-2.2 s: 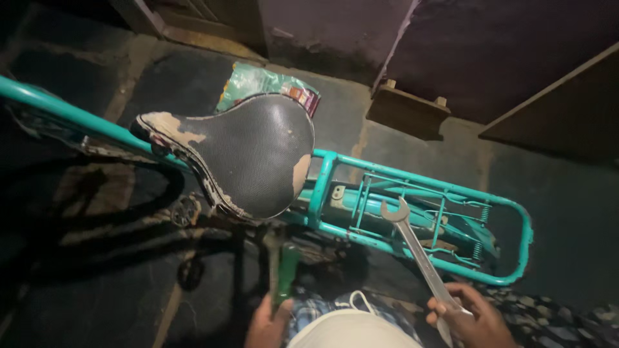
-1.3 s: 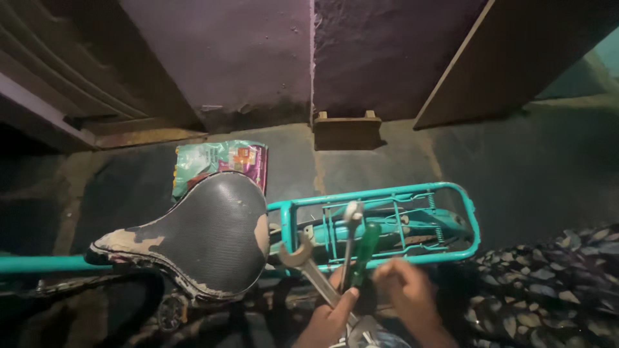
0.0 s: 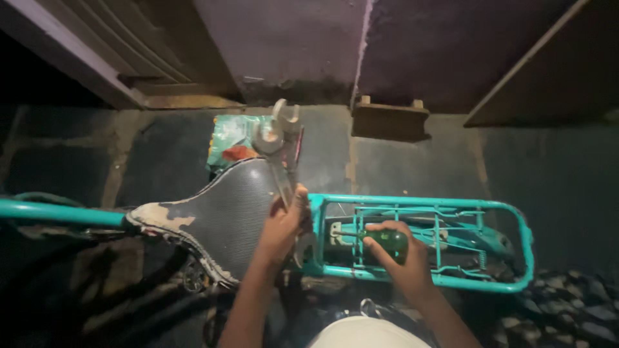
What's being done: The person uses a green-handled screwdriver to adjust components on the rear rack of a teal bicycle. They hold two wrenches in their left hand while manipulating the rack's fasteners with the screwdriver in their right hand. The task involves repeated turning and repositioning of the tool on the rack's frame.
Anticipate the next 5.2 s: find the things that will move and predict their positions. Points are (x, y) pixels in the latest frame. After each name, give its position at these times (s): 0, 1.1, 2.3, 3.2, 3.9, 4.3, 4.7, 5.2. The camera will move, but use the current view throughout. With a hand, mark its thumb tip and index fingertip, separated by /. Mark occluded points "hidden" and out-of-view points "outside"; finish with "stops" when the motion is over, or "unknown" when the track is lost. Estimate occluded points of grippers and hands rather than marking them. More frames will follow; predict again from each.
green-handled screwdriver: (379, 239) (377, 232) (331, 215) (346, 224) (368, 211) (370, 217) (371, 221) (370, 229)
pair of steel wrenches: (286, 184) (293, 180) (260, 183) (255, 182) (258, 180) stops
left hand: (303, 191)/(305, 206) (310, 192)/(314, 201) (270, 178)/(285, 208) (266, 178)/(281, 200) (267, 175)/(282, 203) stops
right hand: (368, 245)/(374, 230) (366, 239)/(371, 222) (333, 230)/(321, 211) (331, 231)/(342, 211) (347, 218)/(367, 206) (348, 217)/(372, 210) (350, 221)/(374, 215) (349, 228)/(372, 223)

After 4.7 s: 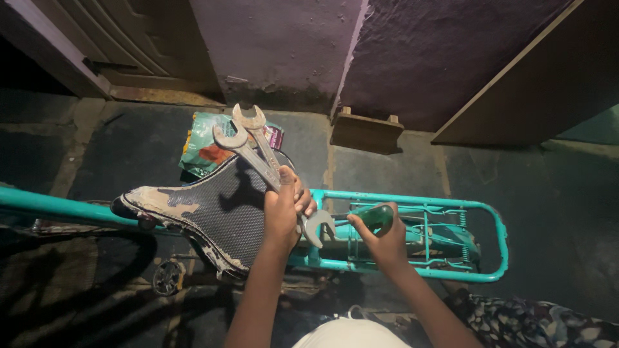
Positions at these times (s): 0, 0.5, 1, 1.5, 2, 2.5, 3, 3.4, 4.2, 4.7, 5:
green-handled screwdriver: (371, 218) (371, 226) (375, 262) (369, 261) (374, 261) (362, 281) (347, 291) (344, 290) (327, 295) (349, 292) (358, 278)
pair of steel wrenches: (272, 173) (272, 170) (270, 171) (266, 177) (269, 174) (274, 167) (286, 162) (283, 163) (283, 169) (281, 167) (279, 164)
left hand: (282, 167)/(293, 196) (282, 165)/(293, 193) (280, 164)/(292, 191) (273, 167)/(289, 182) (274, 164)/(290, 181) (283, 166)/(291, 184) (300, 157)/(294, 179) (294, 154)/(289, 177) (295, 155)/(289, 179) (293, 156)/(294, 174) (289, 156)/(291, 174)
right hand: (351, 218)/(373, 213) (351, 225)/(373, 220) (357, 254)/(367, 249) (352, 256)/(358, 248) (356, 265)/(358, 254) (352, 281)/(362, 271) (337, 283)/(350, 279) (335, 283)/(346, 278) (319, 284)/(329, 276) (340, 287)/(345, 274) (348, 280)/(349, 264)

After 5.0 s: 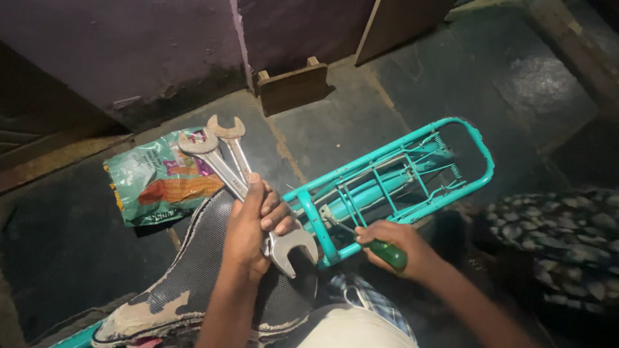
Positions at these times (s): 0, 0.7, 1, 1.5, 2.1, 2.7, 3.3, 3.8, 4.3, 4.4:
green-handled screwdriver: (377, 248) (373, 215) (371, 208) (382, 240) (378, 252) (375, 258) (372, 259) (373, 259) (365, 261) (366, 259)
right hand: (369, 255)/(363, 241) (376, 228)/(358, 219) (382, 213)/(358, 216) (373, 249)/(364, 234) (363, 251)/(371, 238) (362, 260)/(368, 246) (358, 258)/(364, 245) (357, 258)/(365, 246) (353, 262)/(355, 246) (354, 258)/(354, 245)

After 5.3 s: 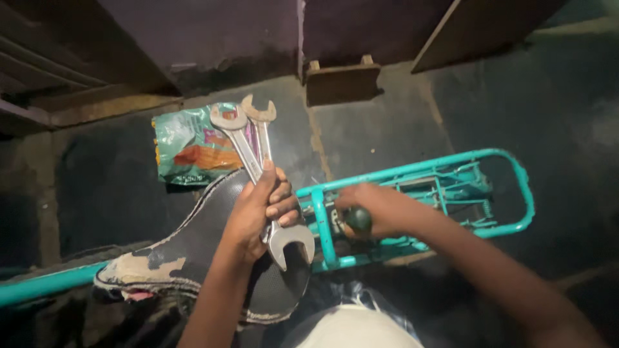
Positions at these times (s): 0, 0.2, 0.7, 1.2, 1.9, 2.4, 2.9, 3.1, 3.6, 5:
green-handled screwdriver: (355, 218) (349, 207) (337, 196) (384, 198) (372, 182) (338, 186) (351, 196) (383, 203) (393, 206) (387, 212)
pair of steel wrenches: (264, 178) (263, 171) (263, 175) (257, 169) (258, 173) (261, 175) (255, 173) (251, 175) (252, 177) (257, 176)
left hand: (264, 160)/(278, 178) (263, 157)/(279, 174) (267, 157)/(278, 177) (260, 154)/(270, 174) (264, 159)/(277, 179) (264, 158)/(279, 177) (256, 155)/(272, 172) (251, 155)/(267, 172) (253, 158)/(268, 175) (260, 157)/(274, 173)
right hand: (349, 231)/(347, 214) (343, 225)/(339, 211) (346, 214)/(339, 187) (375, 205)/(379, 189) (359, 196)/(360, 177) (347, 206)/(337, 182) (349, 211)/(343, 193) (371, 213)/(363, 198) (385, 213)/(384, 200) (372, 219)/(373, 206)

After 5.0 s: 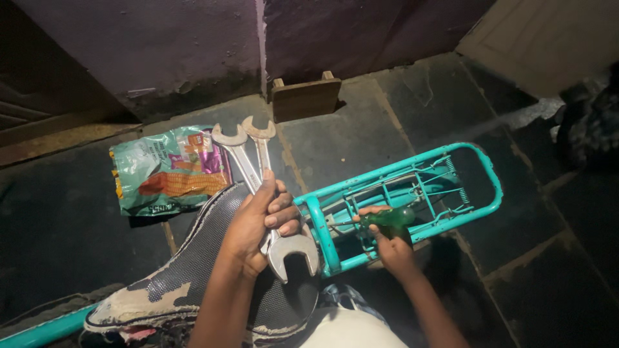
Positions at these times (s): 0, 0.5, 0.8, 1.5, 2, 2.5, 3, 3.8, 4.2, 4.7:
green-handled screwdriver: (383, 218) (381, 217) (381, 216) (380, 217) (340, 214) (343, 211) (345, 211) (362, 208) (376, 240) (455, 245)
right hand: (370, 227)/(370, 213) (367, 225)/(361, 214) (368, 225)/(360, 216) (367, 225)/(363, 213) (346, 240)/(334, 215) (344, 222)/(336, 206) (339, 225)/(334, 210) (339, 217)/(356, 207) (352, 226)/(371, 237) (428, 235)/(442, 231)

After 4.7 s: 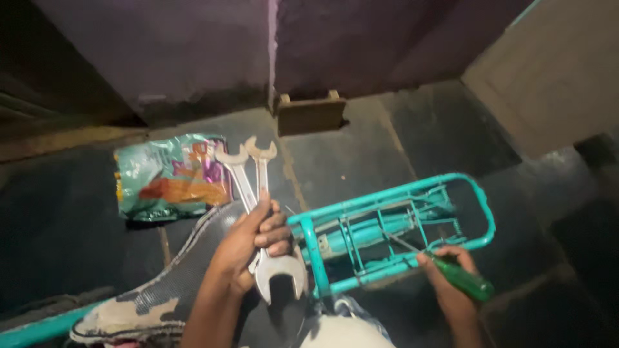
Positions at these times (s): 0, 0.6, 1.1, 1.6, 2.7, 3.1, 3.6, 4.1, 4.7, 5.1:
green-handled screwdriver: (449, 270) (481, 267) (480, 242) (481, 234) (488, 236) (484, 224) stops
left hand: (262, 196)/(274, 210) (258, 195)/(272, 210) (261, 196)/(276, 211) (251, 205)/(270, 217) (248, 205)/(271, 216) (249, 204)/(273, 217) stops
right hand: (423, 258)/(437, 254) (461, 257)/(474, 250) (462, 237)/(470, 226) (466, 234)/(468, 221) (470, 240)/(461, 230) (468, 231)/(459, 226) (463, 231)/(456, 227) (465, 232)/(457, 226) (465, 233)/(458, 229) (464, 228)/(457, 224)

